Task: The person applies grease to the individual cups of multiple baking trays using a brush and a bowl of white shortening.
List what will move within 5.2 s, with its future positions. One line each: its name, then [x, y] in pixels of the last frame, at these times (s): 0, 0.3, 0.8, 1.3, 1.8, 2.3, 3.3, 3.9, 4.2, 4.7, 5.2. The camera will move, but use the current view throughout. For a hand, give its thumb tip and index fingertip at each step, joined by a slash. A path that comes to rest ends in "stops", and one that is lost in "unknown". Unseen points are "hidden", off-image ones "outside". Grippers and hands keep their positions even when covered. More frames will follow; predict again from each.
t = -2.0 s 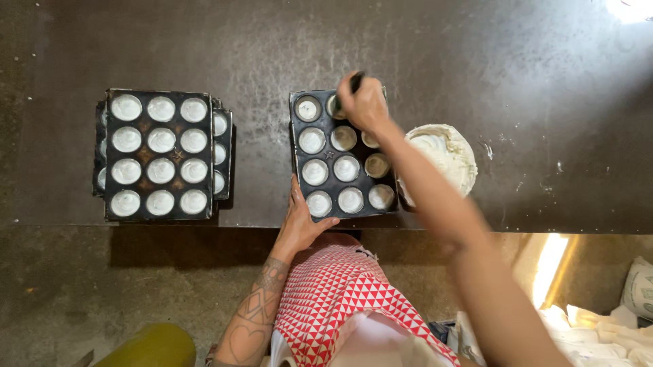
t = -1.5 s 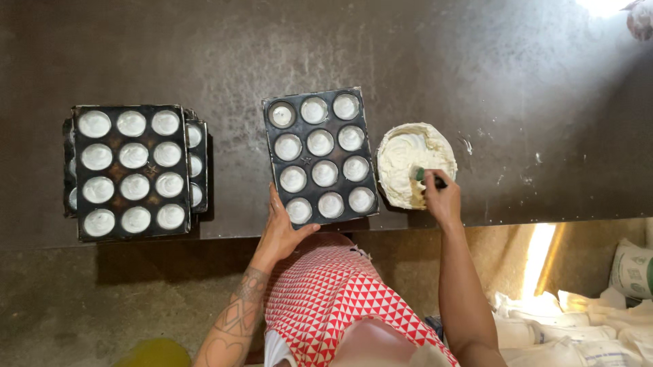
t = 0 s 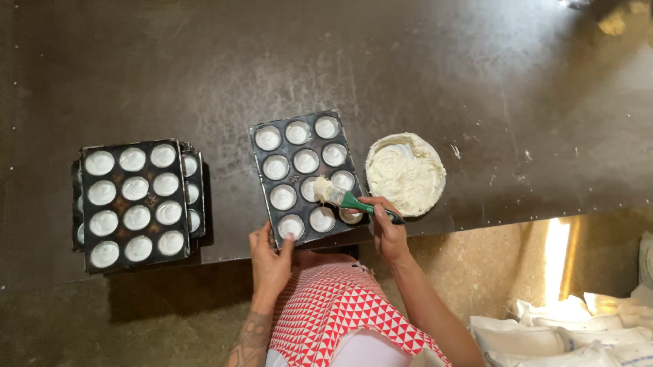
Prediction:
green-handled pastry brush: [351, 201] [390, 189] [405, 176] [409, 191] [445, 208] [457, 190] [367, 212] [382, 217] [324, 231] [420, 201] [341, 231]
dark twelve-cup muffin tray: [306, 177] [301, 176] [116, 187] [135, 200] [131, 202] stops
left hand: [291, 236]/[271, 222] [267, 232]/[264, 219] [178, 234]/[167, 229] [190, 233]/[173, 236] [194, 242]/[167, 252] [310, 236]/[260, 213] [315, 243]/[260, 211] [310, 245]/[260, 213] [307, 245]/[261, 212] stops
right hand: [378, 206]/[361, 201] [423, 198]/[406, 187] [441, 188]/[423, 180] [440, 200]/[426, 189] [477, 220]/[456, 210] [461, 191]/[460, 189] [380, 202]/[367, 207] [395, 226]/[391, 217] [331, 246]/[329, 241] [438, 196]/[428, 197] [358, 249]/[347, 237]

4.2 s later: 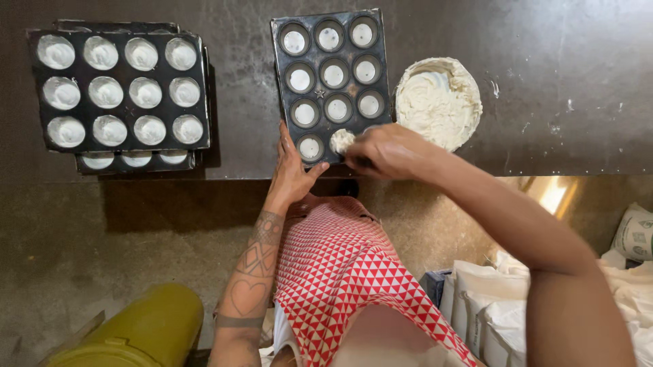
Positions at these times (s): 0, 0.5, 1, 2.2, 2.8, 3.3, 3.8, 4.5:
green-handled pastry brush: [353, 150] [463, 131] [379, 149] [465, 134] [378, 95] [457, 137] [359, 120] [457, 134]
right hand: [359, 167]/[357, 161] [488, 127]/[472, 127] [396, 171]/[386, 156] [474, 126]/[469, 130] [377, 87]/[381, 93] [462, 130]/[455, 134] [381, 144]/[359, 127] [478, 121]/[469, 127]

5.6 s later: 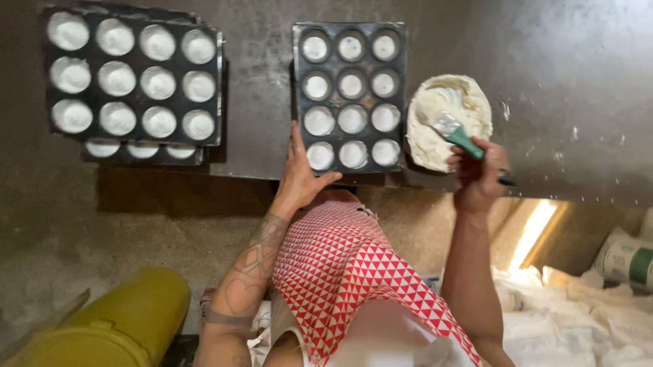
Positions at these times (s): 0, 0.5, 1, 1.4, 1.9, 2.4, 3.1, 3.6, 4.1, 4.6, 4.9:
green-handled pastry brush: [461, 141] [476, 139] [405, 67] [468, 145] [384, 101] [430, 104] [353, 99] [410, 97] [484, 124] [396, 19] [480, 92]
right hand: [496, 149]/[476, 137] [490, 138]/[486, 135] [408, 56]/[401, 67] [479, 138]/[470, 141] [399, 128]/[385, 110] [457, 110]/[442, 107] [367, 128]/[356, 109] [443, 107]/[420, 96] [494, 121]/[485, 124] [394, 1]/[396, 21] [508, 100]/[486, 92]

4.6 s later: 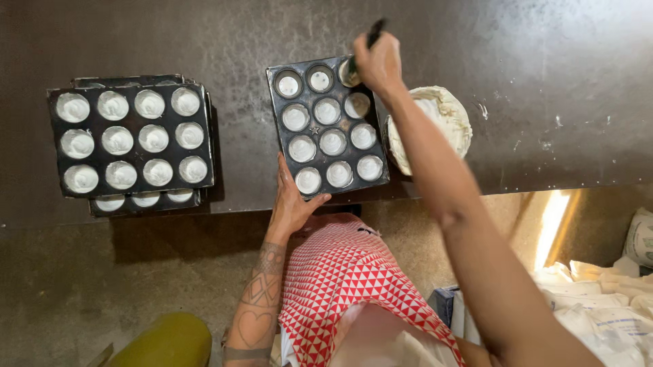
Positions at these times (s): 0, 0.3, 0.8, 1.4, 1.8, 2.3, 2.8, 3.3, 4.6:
green-handled pastry brush: [360, 54] [447, 105] [422, 111] [350, 71] [447, 134] [320, 95] [355, 93] [374, 152] [412, 149]
dark twelve-cup muffin tray: [329, 125] [331, 126] [328, 123] [331, 123] [330, 124] [330, 125] [332, 125] [332, 122] [142, 128]
left hand: [330, 197]/[277, 154] [331, 200]/[282, 155] [329, 196]/[278, 153] [331, 197]/[280, 153] [331, 197]/[279, 152] [331, 197]/[278, 152] [329, 196]/[275, 151] [327, 194]/[286, 165] [98, 194]/[90, 188]
right hand: [355, 40]/[361, 55] [473, 109]/[453, 104] [432, 124]/[432, 115] [384, 59]/[362, 64] [455, 124]/[449, 129] [339, 120]/[320, 102] [387, 103]/[369, 93] [399, 154]/[382, 150] [438, 160]/[425, 148]

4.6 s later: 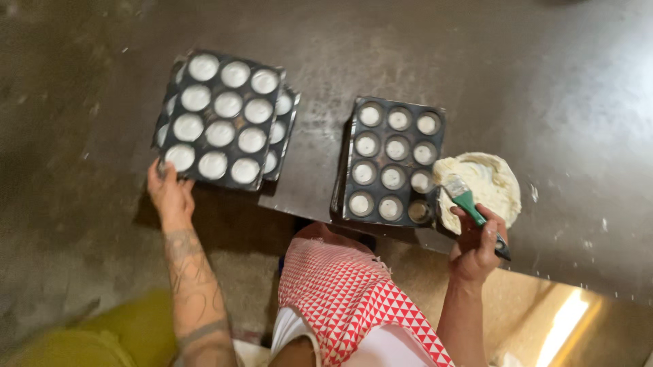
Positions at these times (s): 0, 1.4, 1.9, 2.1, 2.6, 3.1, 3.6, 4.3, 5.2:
green-handled pastry brush: [469, 207] [537, 202] [533, 213] [479, 238] [446, 217] [513, 221] [398, 216] [500, 221] [437, 234]
left hand: [168, 165]/[162, 157] [387, 228]/[340, 181] [382, 231]/[338, 182] [381, 229]/[339, 180] [383, 229]/[339, 179] [374, 227]/[337, 180] [374, 229]/[335, 181] [369, 228]/[335, 180] [368, 228]/[340, 180]
right hand: [493, 224]/[481, 210] [529, 203]/[534, 198] [541, 222]/[543, 215] [495, 257]/[485, 240] [470, 215]/[450, 212] [513, 222]/[511, 220] [394, 233]/[393, 227] [502, 213]/[498, 215] [464, 247]/[447, 233]

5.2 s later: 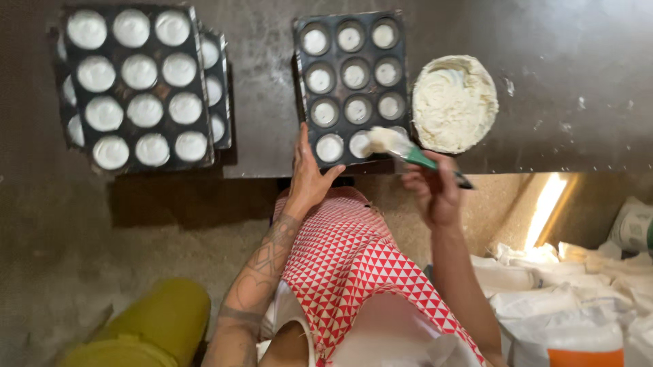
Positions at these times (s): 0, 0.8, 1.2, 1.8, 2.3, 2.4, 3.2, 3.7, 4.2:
green-handled pastry brush: [416, 156] [492, 143] [490, 138] [466, 127] [407, 90] [417, 104] [452, 125] [373, 99] [472, 129]
left hand: [344, 168]/[301, 124] [354, 168]/[297, 115] [358, 166]/[300, 111] [355, 170]/[303, 118] [355, 165]/[301, 112] [356, 166]/[301, 113] [353, 169]/[299, 117] stops
right hand: [446, 163]/[426, 153] [501, 134]/[497, 133] [490, 137]/[487, 136] [469, 149]/[471, 128] [408, 82]/[403, 90] [442, 95]/[422, 97] [461, 143]/[459, 129] [374, 82]/[369, 92] [476, 121]/[470, 127]

